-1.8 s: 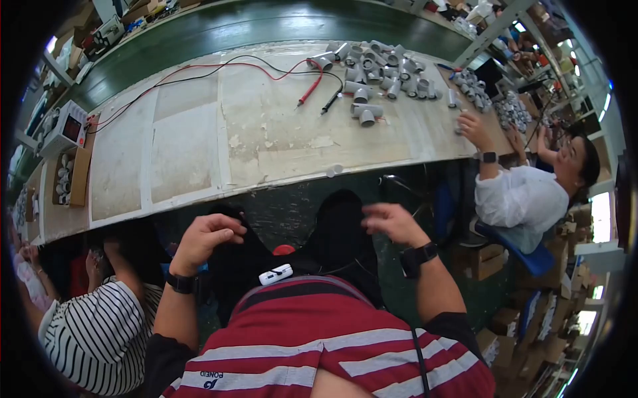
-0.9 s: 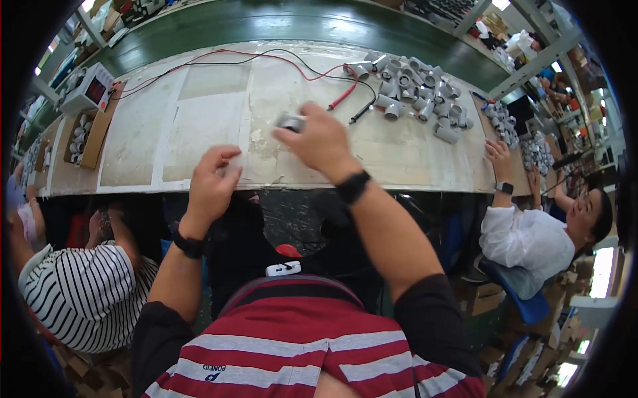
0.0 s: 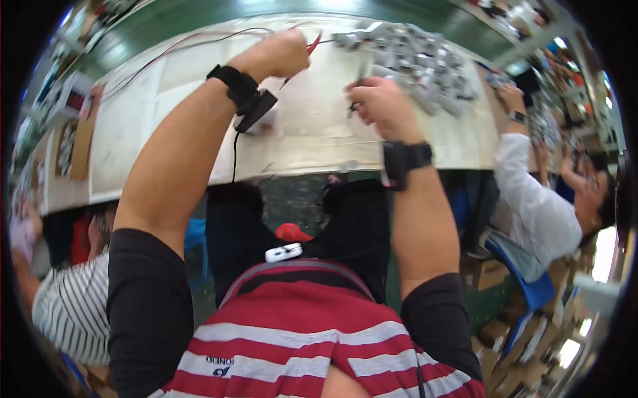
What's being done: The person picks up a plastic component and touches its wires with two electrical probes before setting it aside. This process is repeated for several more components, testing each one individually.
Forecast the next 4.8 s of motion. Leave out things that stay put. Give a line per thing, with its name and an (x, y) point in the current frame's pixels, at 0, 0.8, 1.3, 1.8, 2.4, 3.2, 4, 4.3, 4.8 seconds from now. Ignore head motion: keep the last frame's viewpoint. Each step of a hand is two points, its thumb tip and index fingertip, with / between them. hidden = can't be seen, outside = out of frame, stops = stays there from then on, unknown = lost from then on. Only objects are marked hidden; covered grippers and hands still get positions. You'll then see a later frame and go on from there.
red test probe: (303, 57) (170, 155) (268, 97) (295, 91) (305, 90) (291, 90) (279, 87) (284, 86) (284, 85)
black test probe: (356, 95) (226, 135) (291, 133) (308, 110) (305, 106) (287, 111) (273, 106) (281, 104) (282, 101)
gray plastic T-shaped component: (264, 121) (264, 121) hidden hidden (259, 120) (256, 123) (252, 121) (246, 114) (243, 115)
left hand: (284, 69)/(283, 71) (214, 146)/(208, 127) (283, 105)/(287, 85) (302, 96)/(301, 89) (245, 132)/(256, 107) (257, 105)/(253, 106) (256, 101)/(251, 103) (256, 122)/(250, 101) (258, 128)/(244, 101)
right hand: (348, 94)/(348, 94) (273, 122)/(279, 124) (316, 118)/(322, 122) (308, 104)/(313, 101) (305, 104)/(307, 98) (288, 97)/(291, 91) (279, 98)/(283, 93) stops

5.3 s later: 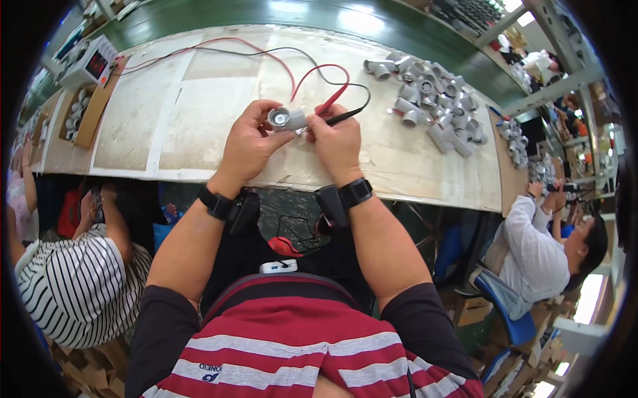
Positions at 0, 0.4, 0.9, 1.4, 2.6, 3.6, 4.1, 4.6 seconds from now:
red test probe: (330, 101) (325, 102) (377, 99) (430, 59) (311, 97) (312, 97) (306, 99) (317, 86)
black test probe: (341, 117) (337, 118) (388, 119) (444, 75) (327, 113) (329, 111) (319, 115) (330, 99)
gray plastic T-shaped component: (287, 118) (289, 113) (223, 103) (174, 99) stops
gray plastic T-shaped component: (378, 69) (378, 69) (378, 69) (378, 72) (270, 130) (272, 123) (268, 123) (234, 105)
left hand: (291, 136)/(283, 109) (286, 128)/(279, 108) (188, 85)/(180, 72) (377, 81)/(384, 69) (279, 106)/(270, 131) (281, 140)/(272, 116) (275, 139)/(267, 115) (233, 114)/(219, 98)
right hand: (310, 115)/(313, 113) (307, 118)/(311, 115) (361, 114)/(365, 111) (416, 78)/(418, 74) (293, 116)/(296, 111) (295, 115)/(297, 110) (292, 115)/(295, 113) (303, 100)/(306, 101)

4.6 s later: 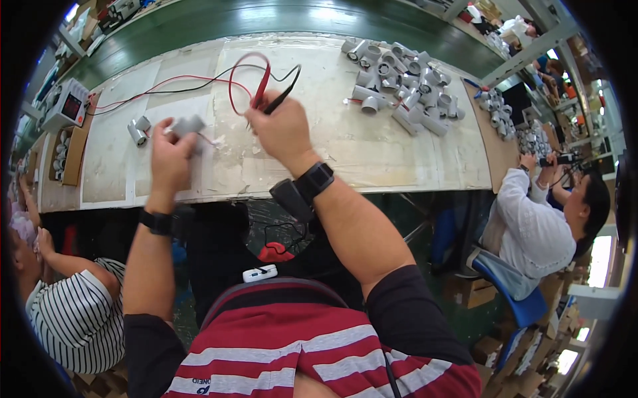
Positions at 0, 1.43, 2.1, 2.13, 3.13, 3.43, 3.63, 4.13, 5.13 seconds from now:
red test probe: (260, 92) (271, 108) (263, 116) (264, 115) (266, 112) (254, 116) (267, 110) (269, 110) (367, 37)
black test probe: (276, 101) (287, 120) (280, 129) (281, 129) (283, 125) (271, 126) (283, 124) (286, 121) (382, 39)
gray plastic T-shaped component: (186, 127) (150, 123) stops
gray plastic T-shaped component: hidden (206, 139) (205, 146) (206, 146) (208, 145) (208, 145) (210, 142) (203, 142) (109, 152)
left hand: (191, 134)/(178, 122) (236, 149)/(218, 132) (238, 158)/(217, 137) (238, 158)/(217, 137) (240, 158)/(222, 135) (235, 158)/(218, 136) (239, 155)/(224, 133) (238, 151)/(221, 124) (359, 87)/(374, 74)
right hand: (248, 108)/(253, 109) (253, 125)/(257, 122) (247, 136)/(251, 133) (247, 136)/(251, 133) (249, 133)/(253, 132) (245, 133)/(248, 132) (252, 132)/(254, 132) (254, 129)/(255, 128) (379, 51)/(380, 46)

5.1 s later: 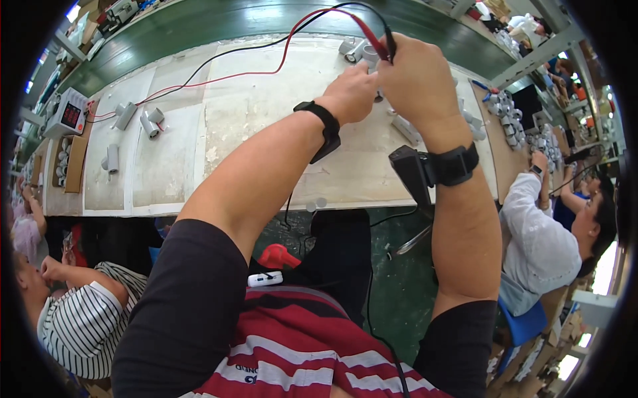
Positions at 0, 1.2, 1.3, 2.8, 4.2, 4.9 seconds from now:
red test probe: (374, 42) (288, 122) (288, 122) (287, 121) (281, 122) (322, 49)
black test probe: (390, 44) (304, 138) (304, 139) (303, 139) (298, 137) (333, 50)
gray plastic T-shaped component: hidden (225, 156) (225, 156) (233, 154) (238, 136) (152, 146)
left hand: (366, 92)/(384, 78) (250, 136)/(231, 153) (250, 135)/(230, 152) (252, 167)/(235, 137) (252, 143)/(234, 122) (288, 131)/(287, 118)
right hand: (386, 58)/(387, 51) (268, 140)/(273, 134) (268, 140)/(272, 134) (269, 141)/(273, 137) (266, 138)/(271, 137) (337, 70)/(341, 63)

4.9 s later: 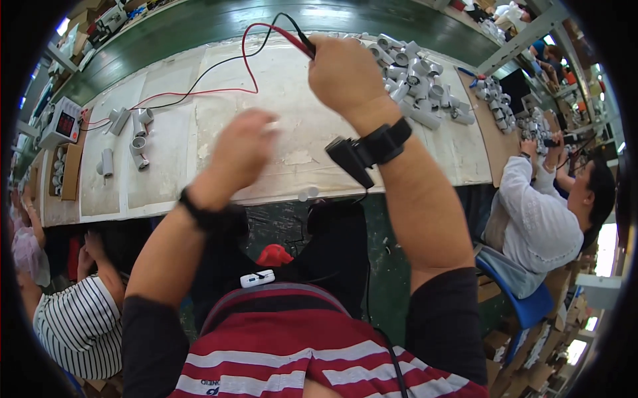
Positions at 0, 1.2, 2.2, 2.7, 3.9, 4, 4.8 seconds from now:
red test probe: (295, 42) (250, 113) (245, 116) (246, 115) (268, 113) (268, 113) (253, 36)
black test probe: (306, 42) (266, 125) (265, 127) (265, 126) (283, 126) (284, 124) (252, 44)
gray plastic T-shaped component: hidden (205, 144) (206, 147) (208, 148) (195, 130) (179, 130) (143, 137)
left hand: (269, 126)/(268, 113) (220, 156)/(204, 141) (222, 160)/(205, 141) (223, 160)/(207, 142) (203, 137)/(186, 123) (187, 134)/(169, 119) (397, 131)/(415, 116)
right hand: (312, 60)/(315, 53) (233, 132)/(237, 130) (231, 139)/(234, 135) (232, 137)/(235, 134) (243, 129)/(246, 128) (249, 125)/(251, 124) (296, 54)/(296, 57)

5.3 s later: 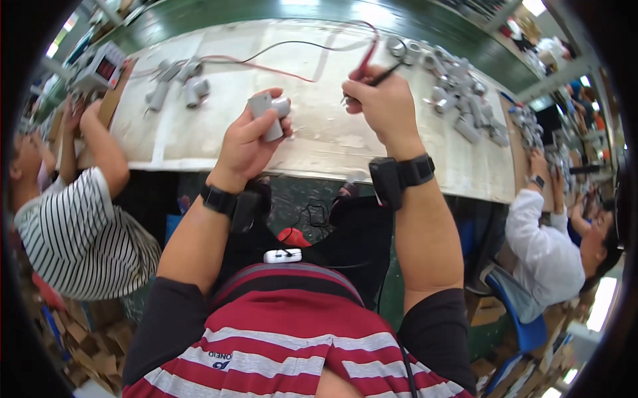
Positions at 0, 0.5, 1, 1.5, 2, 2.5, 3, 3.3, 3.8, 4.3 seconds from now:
red test probe: (364, 63) (315, 101) (310, 103) (306, 101) (302, 100) (306, 99) (298, 101) (309, 97) (369, 110) (358, 127)
black test probe: (383, 76) (328, 117) (323, 122) (321, 117) (318, 115) (322, 114) (315, 114) (324, 111) (380, 126) (374, 144)
gray plastic T-shaped component: (269, 112) (252, 116) (250, 118) (251, 116) (252, 117) (252, 121) (252, 125) (253, 112) hidden hidden
gray plastic T-shaped component: hidden (393, 43) (393, 43) (393, 43) (393, 43) (393, 43) (393, 43) (393, 43) (393, 43) (371, 60)
left hand: (275, 114)/(281, 90) (268, 126)/(265, 99) (270, 128)/(264, 100) (270, 128)/(265, 100) (267, 129)/(262, 100) (271, 134)/(265, 102) (270, 137)/(258, 102) (259, 125)/(245, 101) (333, 43)/(339, 23) (372, 60)/(379, 42)
right hand: (343, 82)/(348, 82) (293, 116)/(296, 115) (288, 119)/(291, 118) (287, 119)/(290, 119) (286, 118)/(288, 119) (287, 117)/(289, 117) (286, 116)/(288, 117) (291, 115)/(293, 116) (349, 127)/(352, 126) (344, 140)/(347, 134)

